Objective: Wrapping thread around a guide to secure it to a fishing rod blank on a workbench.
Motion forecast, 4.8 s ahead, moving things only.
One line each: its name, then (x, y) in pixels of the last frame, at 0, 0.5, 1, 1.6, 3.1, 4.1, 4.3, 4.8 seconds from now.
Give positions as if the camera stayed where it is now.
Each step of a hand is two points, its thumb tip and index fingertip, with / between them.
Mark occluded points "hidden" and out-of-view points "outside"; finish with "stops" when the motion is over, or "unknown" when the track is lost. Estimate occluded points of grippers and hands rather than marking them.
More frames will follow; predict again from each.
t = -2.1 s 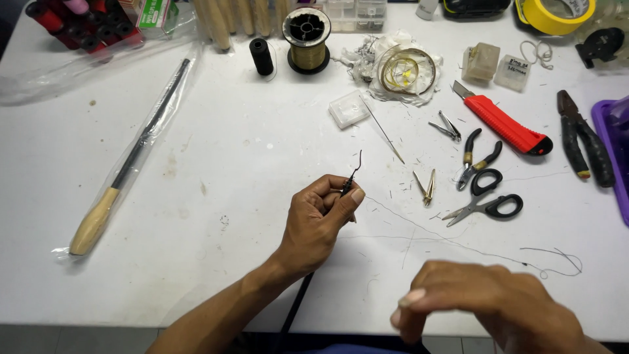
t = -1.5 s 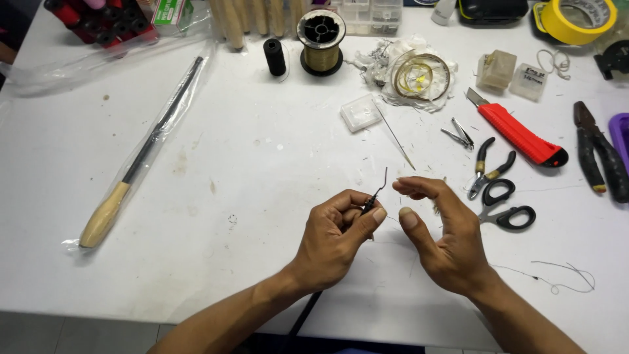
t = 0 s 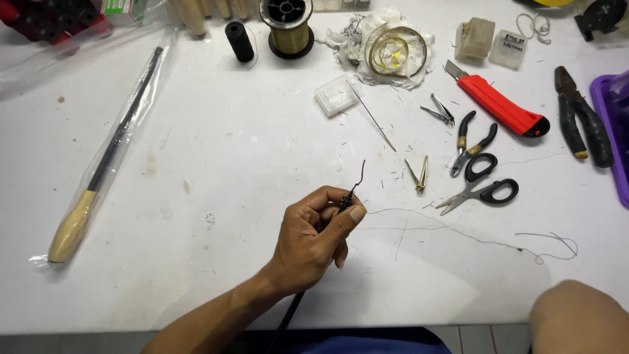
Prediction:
black fishing rod blank with cord tip: (345, 204) (343, 204) (343, 207) (344, 208) (346, 207) (361, 212) (357, 213) (367, 217)
length of thin black thread: (474, 239) (474, 239) (474, 239) (472, 234) (399, 215) (395, 215) (392, 217) (390, 219)
left hand: (360, 210)/(358, 218) (357, 210)/(357, 217) (358, 215)/(358, 219) (357, 214)/(364, 212) (355, 220)/(342, 215) (351, 220)/(373, 224) (361, 231)/(367, 220) (359, 226)/(378, 228)

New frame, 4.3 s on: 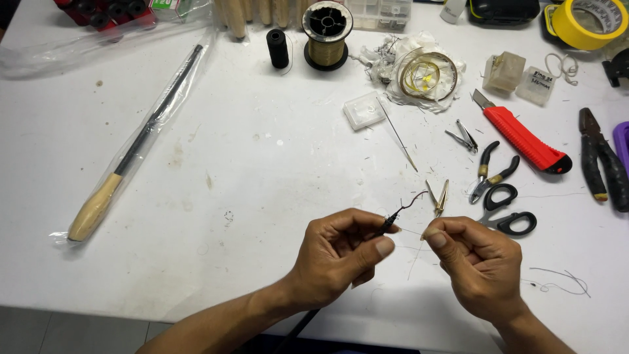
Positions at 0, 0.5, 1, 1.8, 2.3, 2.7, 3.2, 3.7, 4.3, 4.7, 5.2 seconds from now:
black fishing rod blank with cord tip: (386, 225) (395, 230) (397, 233) (400, 235) (409, 243) (401, 237) (401, 244) (406, 244) (402, 241) stops
length of thin black thread: (416, 233) (414, 236) (411, 236) (411, 240) (424, 244) (416, 242) (420, 250) (420, 249) (418, 245) stops
left hand: (389, 243)/(395, 233) (387, 238)/(403, 242) (393, 246)/(397, 246) (391, 244)/(405, 251) (405, 257)/(404, 257) (393, 243)/(410, 249) (402, 259)/(393, 254) (401, 258)/(397, 257) (398, 258)/(399, 231) stops
right hand: (434, 235)/(427, 242) (433, 236)/(426, 242) (432, 238)/(420, 242) (427, 241)/(418, 244) (447, 240)/(436, 248) (435, 245)/(427, 244) (437, 257)/(466, 284) (434, 253)/(467, 287) (432, 250)/(462, 283) stops

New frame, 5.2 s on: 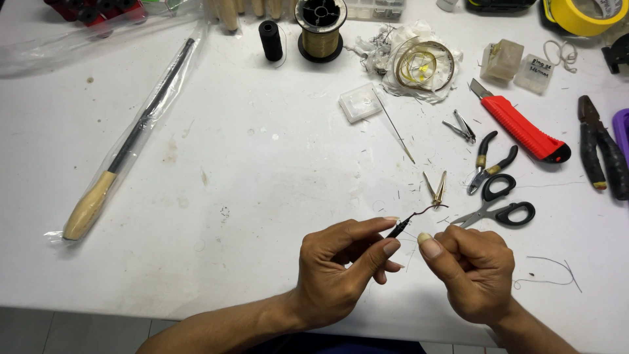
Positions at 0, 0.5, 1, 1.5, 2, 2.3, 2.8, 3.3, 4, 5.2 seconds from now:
left hand: (394, 249)/(393, 222) (394, 249)/(394, 229) (383, 239)/(394, 229) (392, 250)/(389, 226) (387, 244)/(393, 229) (383, 243)/(391, 225) (383, 247)/(392, 228) (386, 243)/(391, 221) (391, 245)/(375, 237) (385, 242)/(381, 240)
right hand: (426, 242)/(458, 274) (427, 242)/(456, 274) (428, 242)/(458, 272) (430, 242)/(457, 272) (432, 249)/(457, 279) (432, 250)/(421, 247) (425, 249)/(414, 248) (424, 248)/(413, 241) (426, 247)/(423, 244) (435, 239)/(433, 237)

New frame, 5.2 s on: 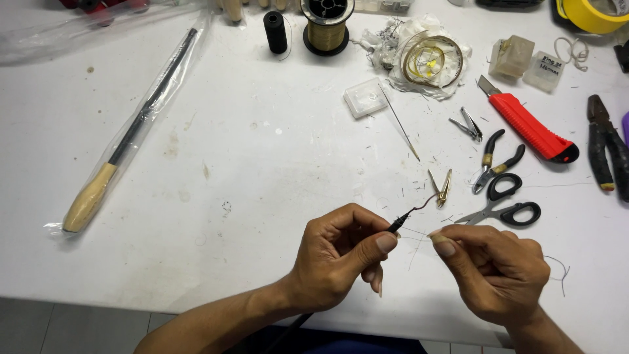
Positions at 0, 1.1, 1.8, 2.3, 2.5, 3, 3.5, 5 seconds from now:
left hand: (392, 241)/(388, 239) (398, 253)/(387, 228) (385, 235)/(390, 239) (393, 243)/(383, 238) (391, 238)/(405, 243) (397, 247)/(386, 240) (398, 247)/(401, 235) (405, 255)/(399, 239)

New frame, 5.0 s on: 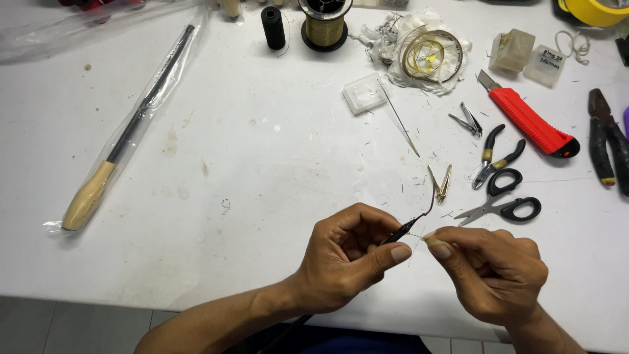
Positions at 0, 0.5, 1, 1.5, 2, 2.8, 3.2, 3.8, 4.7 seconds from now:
black fishing rod blank with cord tip: (398, 234) (403, 230) (394, 232) (384, 227) (371, 213) (365, 208) (368, 208) (369, 209) (363, 211)
long thin metal needle: (399, 119) (399, 119) (399, 119) (399, 119) (399, 119) (409, 109) (408, 109) (409, 108) (415, 237)
left hand: (405, 252)/(398, 236) (397, 242)/(404, 239) (405, 247)/(402, 238) (402, 236)/(401, 233) (388, 221)/(393, 217) (382, 216)/(380, 217) (383, 218)/(384, 219) (386, 218)/(386, 217) (381, 212)/(379, 217)
right hand: (435, 241)/(434, 239) (431, 242)/(428, 240) (425, 238)/(422, 240) (418, 239)/(415, 243) (416, 169)/(408, 153) (408, 117)/(413, 123) (411, 112)/(415, 115) (413, 110)/(418, 115) (451, 246)/(467, 241)

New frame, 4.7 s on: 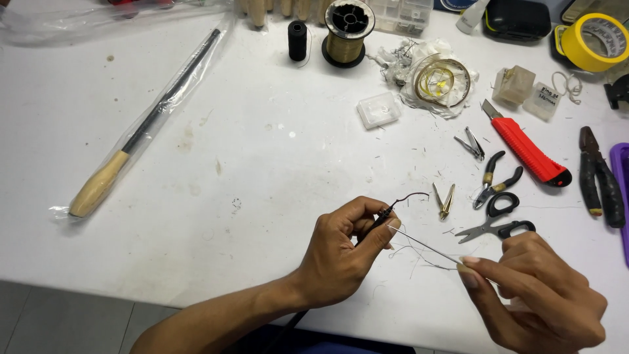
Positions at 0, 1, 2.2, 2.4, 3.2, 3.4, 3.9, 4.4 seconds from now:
long thin metal needle: (429, 248) (422, 243) (418, 124) (418, 124) (437, 252) (419, 248) stops
right hand: (459, 259)/(476, 255) (453, 255)/(470, 255) (425, 125)/(428, 129) (425, 125)/(427, 128) (474, 277)/(484, 270) (451, 264)/(461, 267) (443, 260)/(456, 262) (447, 261)/(461, 263)

